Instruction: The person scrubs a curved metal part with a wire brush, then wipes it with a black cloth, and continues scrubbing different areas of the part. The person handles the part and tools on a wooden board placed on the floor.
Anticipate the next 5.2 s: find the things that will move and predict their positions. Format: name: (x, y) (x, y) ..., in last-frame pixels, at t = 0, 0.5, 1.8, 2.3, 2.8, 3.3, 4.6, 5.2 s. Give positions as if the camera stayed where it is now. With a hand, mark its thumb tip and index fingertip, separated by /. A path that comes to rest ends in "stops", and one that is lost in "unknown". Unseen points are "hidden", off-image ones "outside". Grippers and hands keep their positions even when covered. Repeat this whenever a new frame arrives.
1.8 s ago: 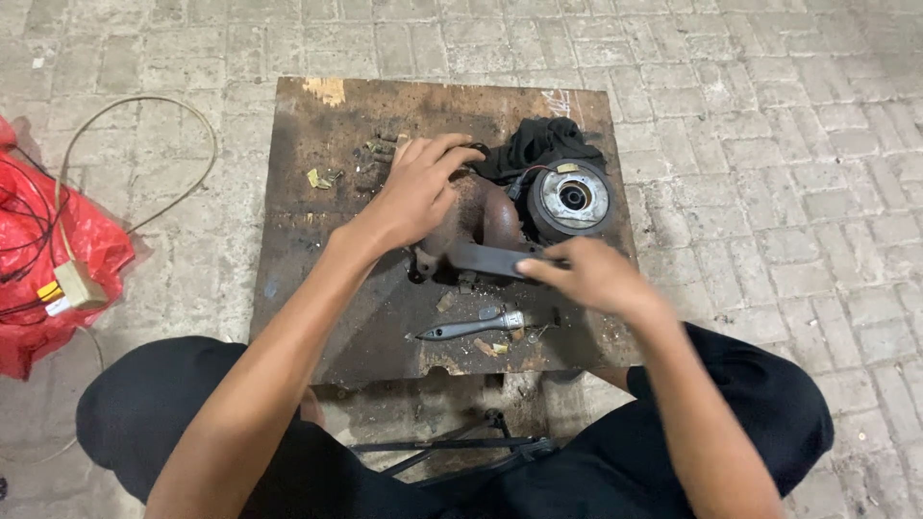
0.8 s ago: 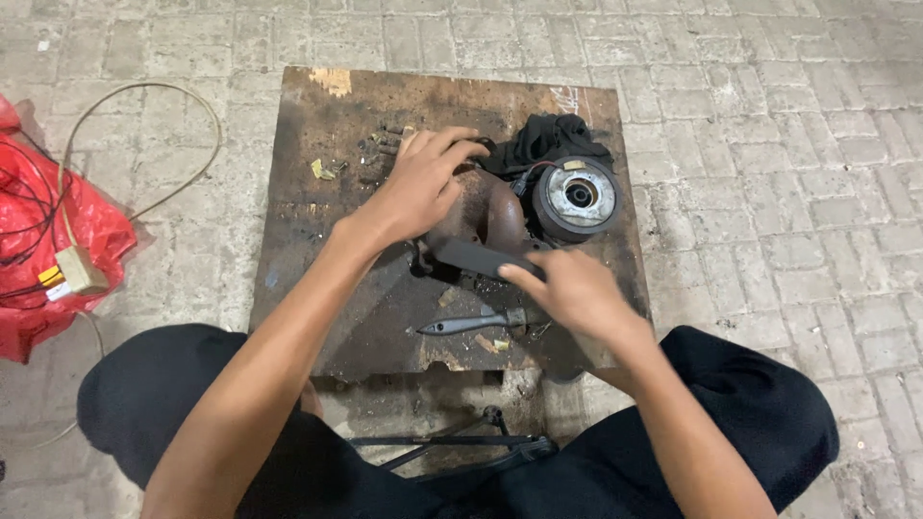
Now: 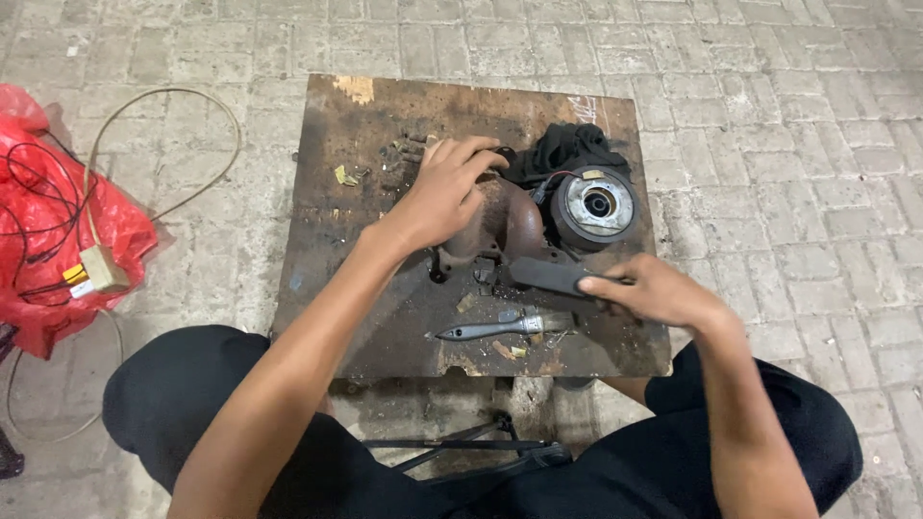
black wire brush: (574, 280) (569, 293) (572, 276) (570, 275) (558, 275) (547, 275) (568, 283) (591, 268)
right hand: (584, 288)/(603, 317) (574, 301)/(602, 320) (564, 279)/(602, 325) (576, 278)/(605, 310) (558, 281)/(591, 324) (530, 282)/(570, 309) (585, 286)/(615, 314) (604, 276)/(595, 266)

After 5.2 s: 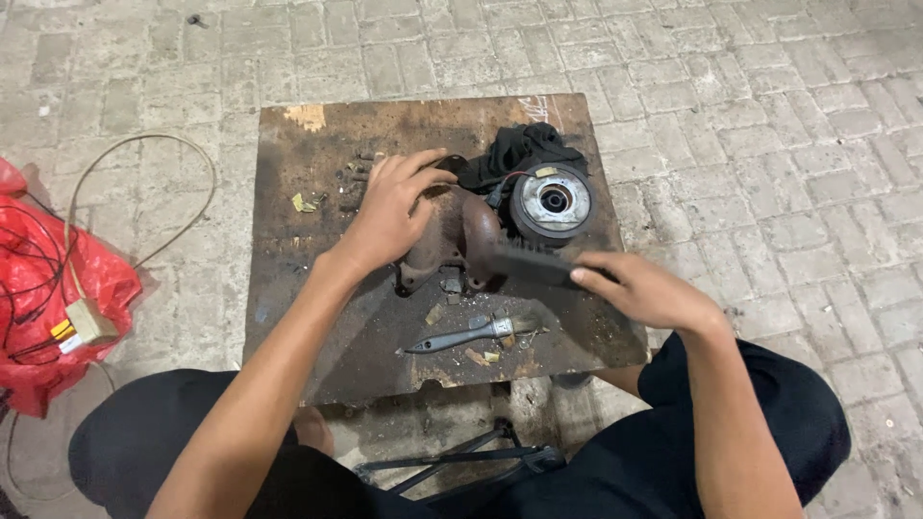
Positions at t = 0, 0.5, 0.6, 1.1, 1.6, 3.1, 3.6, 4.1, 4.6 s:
black wire brush: (557, 268) (567, 230) (553, 231) (488, 283) (496, 260) (807, 108) (805, 108) (801, 110) (780, 113)
rusty curved metal manifold: (453, 225) (450, 221) (453, 220) (427, 208) (432, 199) (473, 190) (475, 193) (458, 186) (458, 186)
left hand: (420, 199)/(453, 181) (422, 199)/(450, 179) (428, 200)/(453, 180) (430, 203)/(459, 185) (429, 200)/(456, 171) (515, 284)/(509, 209) (503, 264)/(508, 209) (483, 218)/(500, 190) (350, 218)/(506, 178)
right hand: (568, 275)/(562, 266) (588, 203)/(592, 235) (574, 199)/(588, 224) (482, 250)/(502, 252) (493, 227)/(511, 228) (774, 97)/(777, 109) (769, 99)/(773, 111) (765, 101)/(769, 113) (749, 99)/(754, 115)

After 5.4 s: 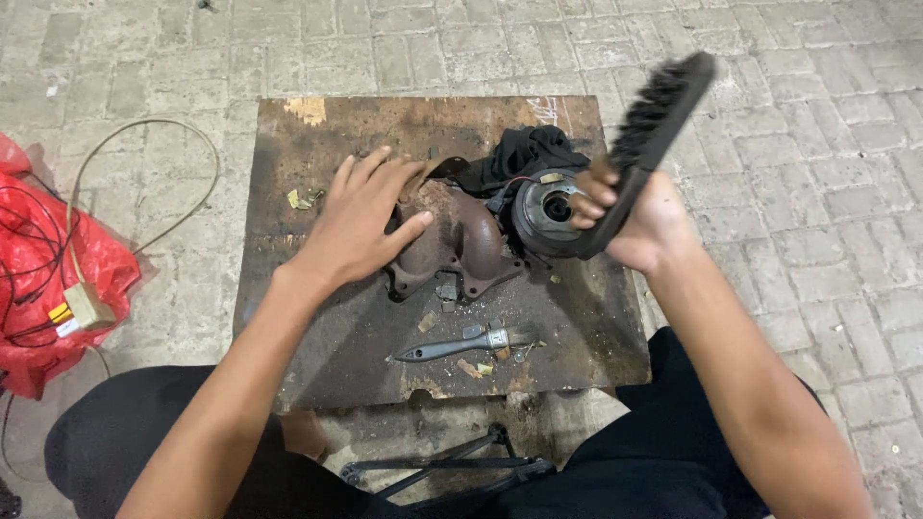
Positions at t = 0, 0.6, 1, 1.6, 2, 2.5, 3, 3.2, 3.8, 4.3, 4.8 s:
black wire brush: (645, 156) (543, 218) (546, 214) (502, 275) (588, 212) (584, 216) (520, 317) (519, 317) (525, 282) (503, 298) (482, 303)
rusty curved metal manifold: (444, 228) (447, 231) (446, 232) (444, 228) (444, 226) (447, 221) (440, 228) (441, 230) (422, 238) (419, 242) (426, 242)
left hand: (433, 220)/(424, 170) (435, 224)/(426, 171) (432, 222)/(425, 163) (432, 219)/(423, 161) (445, 208)/(418, 160) (428, 201)/(411, 148) (425, 202)/(402, 132) (425, 205)/(402, 130) (400, 200)/(402, 127) (406, 207)/(416, 140) (434, 180)/(430, 155)
right hand: (616, 157)/(614, 180) (541, 198)/(564, 238) (544, 187)/(563, 208) (486, 264)/(528, 261) (570, 194)/(616, 206) (575, 191)/(606, 206) (505, 290)/(511, 245) (491, 296)/(508, 247) (510, 257)/(518, 264) (500, 311)/(522, 269) (470, 315)/(491, 275)

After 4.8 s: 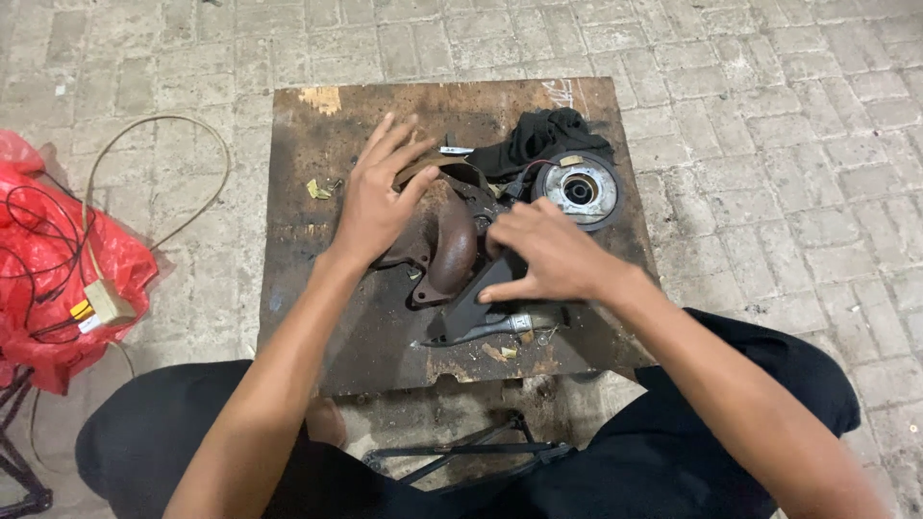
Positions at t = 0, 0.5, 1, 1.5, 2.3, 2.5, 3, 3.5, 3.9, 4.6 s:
black wire brush: (490, 290) (504, 268) (538, 226) (507, 268) (529, 241) (581, 228) (536, 322) (501, 348) (513, 296) (486, 259)
left hand: (440, 168)/(435, 142) (438, 164)/(439, 138) (437, 162)/(441, 138) (444, 159)/(449, 146) (447, 168)/(451, 148) (445, 166)/(448, 147) (446, 173)/(441, 154) (435, 177)/(424, 155) (401, 205)/(378, 180) (391, 179)/(387, 179)
right hand: (479, 303)/(499, 262) (488, 286)/(507, 247) (531, 217)/(561, 199) (513, 229)/(523, 232) (539, 197)/(549, 210) (587, 169)/(592, 214) (554, 374)/(549, 307) (489, 375)/(521, 324) (516, 341)/(517, 278) (481, 303)/(489, 250)

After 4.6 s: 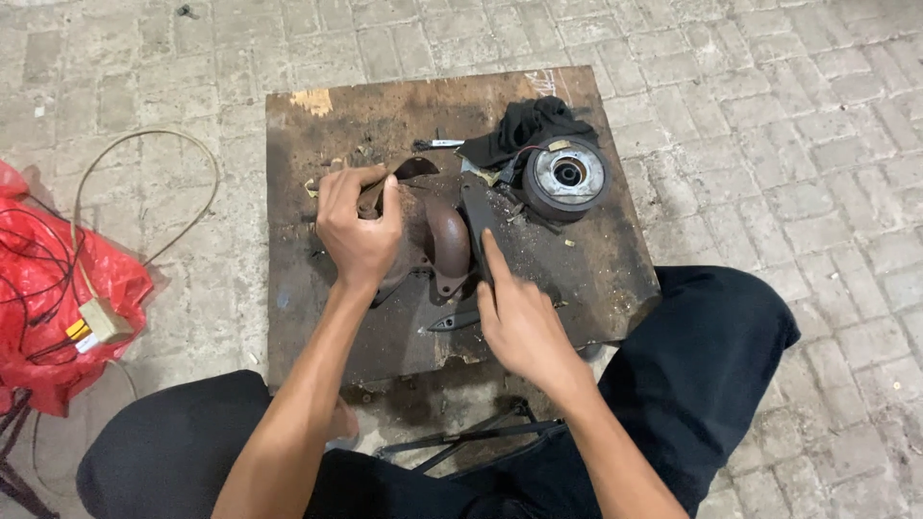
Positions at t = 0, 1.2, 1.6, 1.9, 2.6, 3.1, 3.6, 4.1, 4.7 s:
black wire brush: (485, 248) (494, 286) (497, 294) (486, 244) (495, 292) (490, 290) (486, 287) (554, 291) (508, 248)
left hand: (389, 179)/(385, 179) (389, 173)/(388, 173) (392, 176)/(389, 178) (392, 178)/(390, 179) (391, 183)/(387, 180) (403, 184)/(402, 185) (399, 178)/(398, 178) (389, 171)/(387, 174) (399, 196)/(363, 168)
right hand: (484, 289)/(487, 240) (495, 323)/(503, 263) (508, 337)/(504, 277) (486, 298)/(491, 239) (492, 327)/(503, 263) (482, 337)/(496, 270) (475, 337)/(498, 271) (554, 333)/(553, 259) (529, 287)/(516, 239)

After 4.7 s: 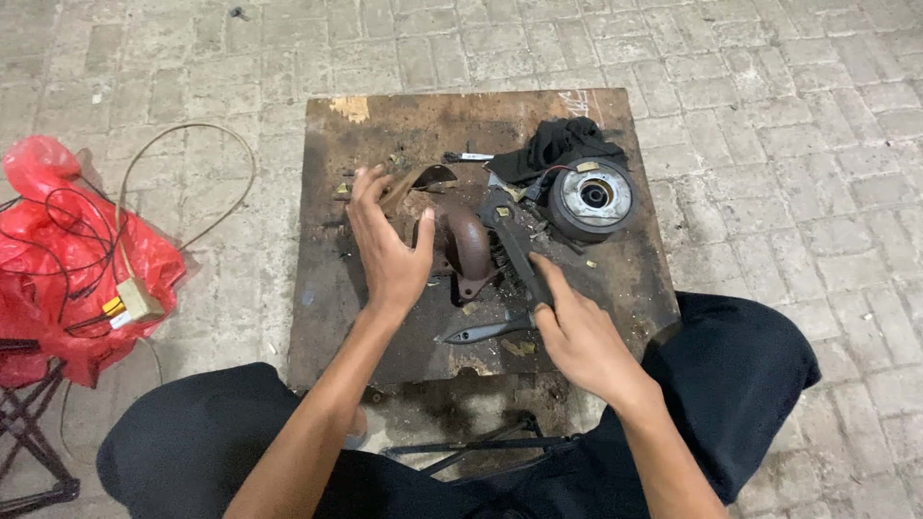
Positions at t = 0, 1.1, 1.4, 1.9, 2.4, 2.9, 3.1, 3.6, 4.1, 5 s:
black wire brush: (526, 267) (504, 262) (497, 236) (494, 235) (499, 246) (501, 260) (505, 267) (503, 263) (504, 243) (510, 256)
left hand: (423, 208)/(390, 178) (413, 206)/(385, 168) (412, 204)/(387, 167) (405, 200)/(389, 169) (411, 203)/(396, 172) (406, 201)/(396, 166) stops
right hand: (545, 308)/(535, 258) (506, 311)/(505, 246) (497, 285)/(496, 225) (493, 287)/(496, 220) (486, 301)/(502, 230) (487, 315)/(503, 244) (482, 337)/(503, 258) (488, 333)/(502, 254) (487, 304)/(504, 227) (503, 316)/(511, 237)

